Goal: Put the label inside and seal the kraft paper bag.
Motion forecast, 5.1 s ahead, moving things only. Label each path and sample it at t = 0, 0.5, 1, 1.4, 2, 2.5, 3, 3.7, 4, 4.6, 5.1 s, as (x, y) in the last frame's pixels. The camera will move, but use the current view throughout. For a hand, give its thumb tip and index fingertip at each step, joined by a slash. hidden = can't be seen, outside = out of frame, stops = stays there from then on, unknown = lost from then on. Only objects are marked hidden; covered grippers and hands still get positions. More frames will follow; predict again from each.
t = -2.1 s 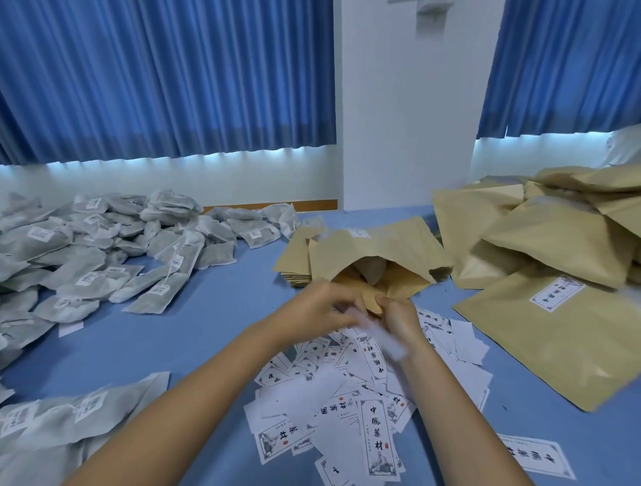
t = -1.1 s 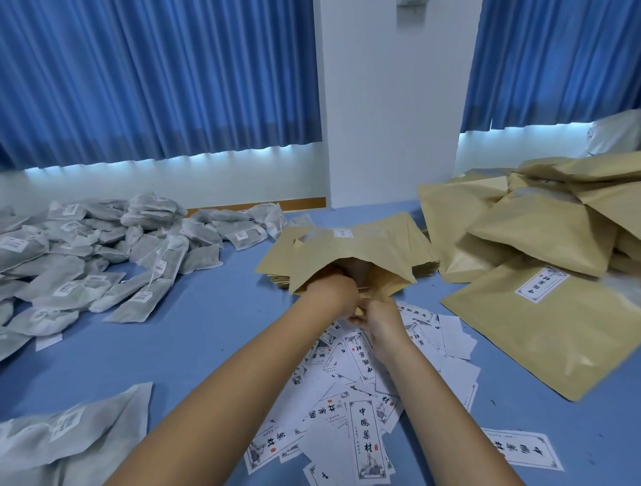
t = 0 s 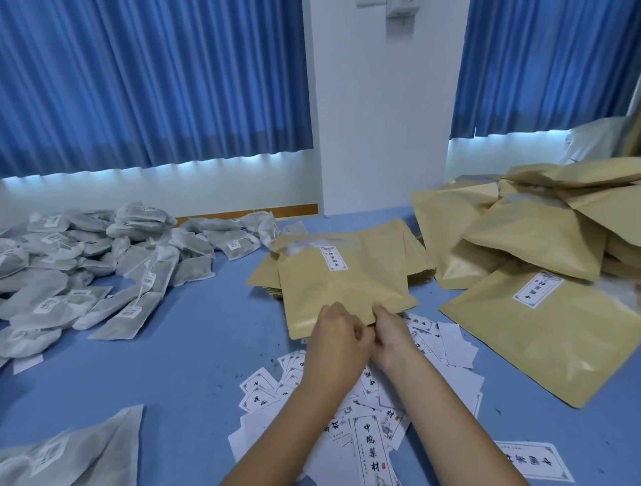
kraft paper bag with label: (343, 281) (320, 283) (311, 285) (313, 286) (319, 283) (325, 285) (343, 282) (353, 285) stops
left hand: (362, 323)/(361, 344) (312, 311)/(311, 316) (294, 312)/(295, 322) (298, 312)/(301, 324) (309, 312)/(314, 323) (317, 315)/(325, 325) (302, 306)/(306, 316) (327, 318)/(330, 334) (326, 317)/(327, 334) (322, 316)/(324, 329) (322, 317)/(324, 329)
right hand: (369, 301)/(358, 300) (343, 306)/(340, 304) (351, 313)/(351, 324) (347, 314)/(349, 317) (343, 303)/(351, 300) (335, 311)/(339, 303) (357, 303)/(364, 295) (329, 322)/(328, 325) (338, 317)/(343, 311) (354, 311)/(362, 306) (361, 309)/(369, 307)

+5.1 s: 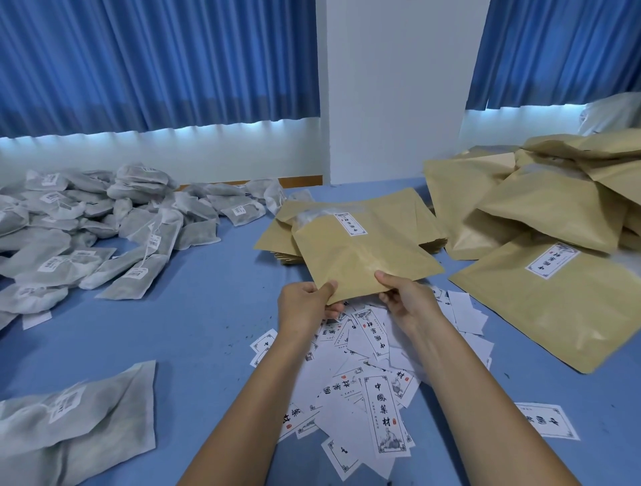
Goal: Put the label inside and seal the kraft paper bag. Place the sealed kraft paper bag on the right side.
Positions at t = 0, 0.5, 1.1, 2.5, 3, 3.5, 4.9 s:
kraft paper bag with label: (361, 253) (356, 253) (357, 252) outside outside outside hidden
large white sachets: (80, 419) (80, 419) (80, 419) (80, 419) (80, 419) (80, 419) (66, 362)
left hand: (334, 281)/(335, 293) (332, 281)/(334, 293) (333, 285)/(334, 297) (624, 222)/(606, 205) outside (376, 247)/(373, 228) (59, 313)/(56, 316)
right hand: (373, 276)/(381, 273) (385, 272)/(394, 269) (405, 269)/(410, 271) outside outside (370, 253)/(355, 246) (100, 354)/(94, 328)

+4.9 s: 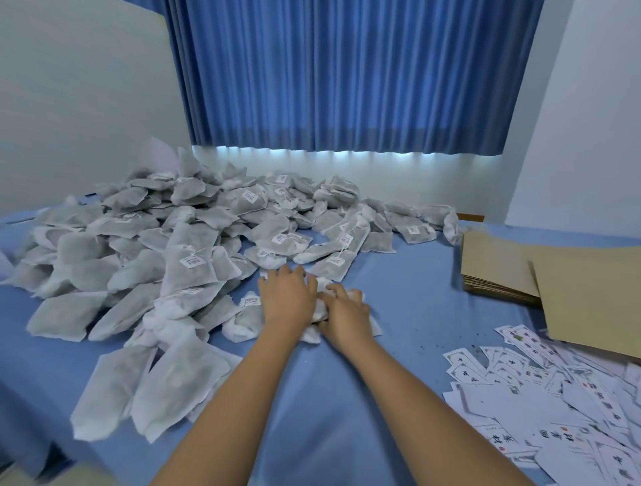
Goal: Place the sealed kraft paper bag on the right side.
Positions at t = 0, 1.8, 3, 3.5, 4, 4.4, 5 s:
heap of white sachets: (205, 246) (268, 230) (266, 237) (269, 257) (244, 252) (260, 247) (256, 246)
left hand: (306, 274)/(297, 276) (302, 210)/(297, 213) (293, 209)/(288, 217) (261, 226)/(250, 209) (173, 262)/(160, 262) (226, 248)/(224, 250) (225, 252)/(231, 248)
right hand: (318, 315)/(314, 293) (379, 214)/(374, 213) (325, 212)/(324, 214) (406, 248)/(414, 240) (278, 253)/(303, 227) (191, 337)/(196, 321) (224, 320)/(211, 307)

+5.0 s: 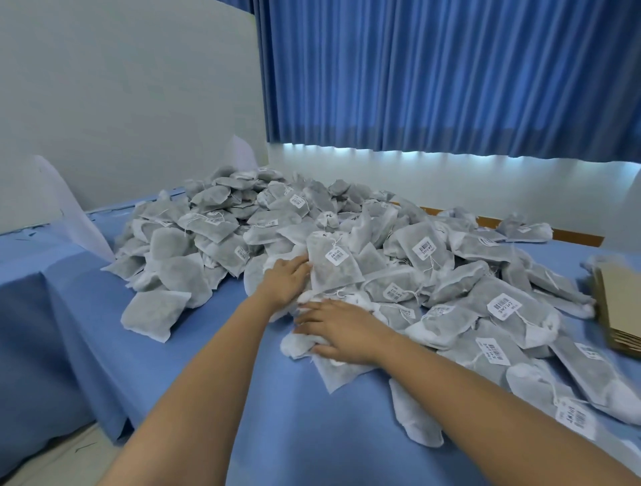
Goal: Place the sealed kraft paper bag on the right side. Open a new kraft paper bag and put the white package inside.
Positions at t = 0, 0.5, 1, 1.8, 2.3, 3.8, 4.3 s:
heap of white sachets: (340, 261) (346, 259) (369, 277) (575, 322) stops
left hand: (308, 264)/(312, 258) (329, 280)/(323, 272) (395, 313)/(376, 293) outside outside/(635, 324) outside outside
right hand: (305, 343)/(291, 324) (338, 327)/(325, 286) (530, 342)/(529, 332) outside outside outside outside

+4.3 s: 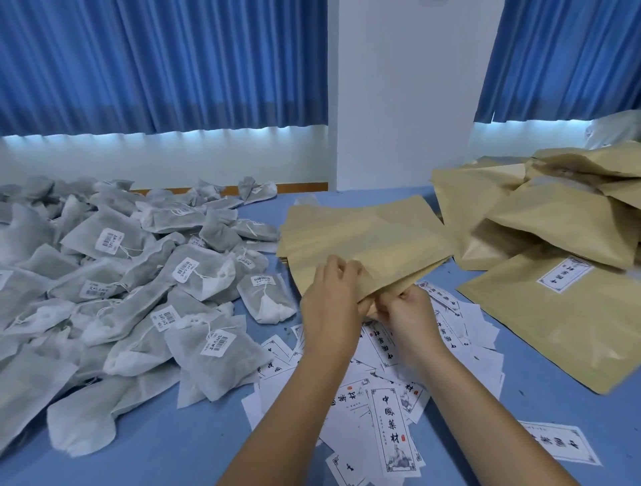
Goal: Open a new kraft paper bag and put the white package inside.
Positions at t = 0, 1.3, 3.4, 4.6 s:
plain kraft paper bag: (366, 251) (411, 247) (396, 224) (356, 237)
white sachet with tag: (266, 297) (205, 267) (402, 256) hidden
left hand: (362, 293)/(358, 273) (242, 286)/(227, 264) (395, 234)/(398, 244) (349, 246)/(335, 241)
right hand: (376, 297)/(367, 295) (417, 276)/(412, 266) (389, 279)/(383, 270) (367, 287)/(354, 280)

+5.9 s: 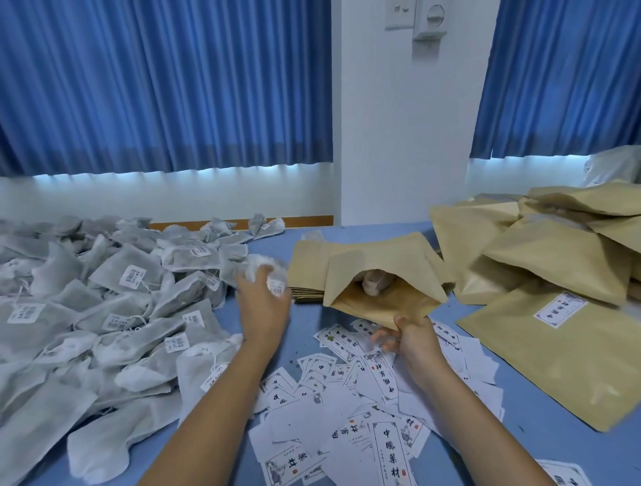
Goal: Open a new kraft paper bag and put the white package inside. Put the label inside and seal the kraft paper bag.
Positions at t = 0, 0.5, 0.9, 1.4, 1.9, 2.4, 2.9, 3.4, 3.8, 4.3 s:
plain kraft paper bag: (384, 277) (382, 275) (372, 277) (375, 281) (374, 279) (364, 275) (375, 278) (361, 294) (332, 292) (339, 294)
left hand: (290, 284)/(274, 267) (387, 293)/(372, 285) (401, 321)/(389, 323) (331, 355)/(331, 349) (351, 338)/(355, 342) (362, 294)/(369, 297) (370, 288)/(381, 260) (406, 333)/(412, 363) (338, 320)/(336, 329) (345, 320)/(346, 329)
right hand: (396, 316)/(391, 312) (388, 324)/(376, 307) (392, 329)/(383, 317) (395, 324)/(387, 317) (393, 326)/(383, 323) (380, 323)/(372, 319) (378, 315)/(376, 312) (404, 306)/(391, 303) (385, 316)/(381, 321) (382, 320)/(385, 324)

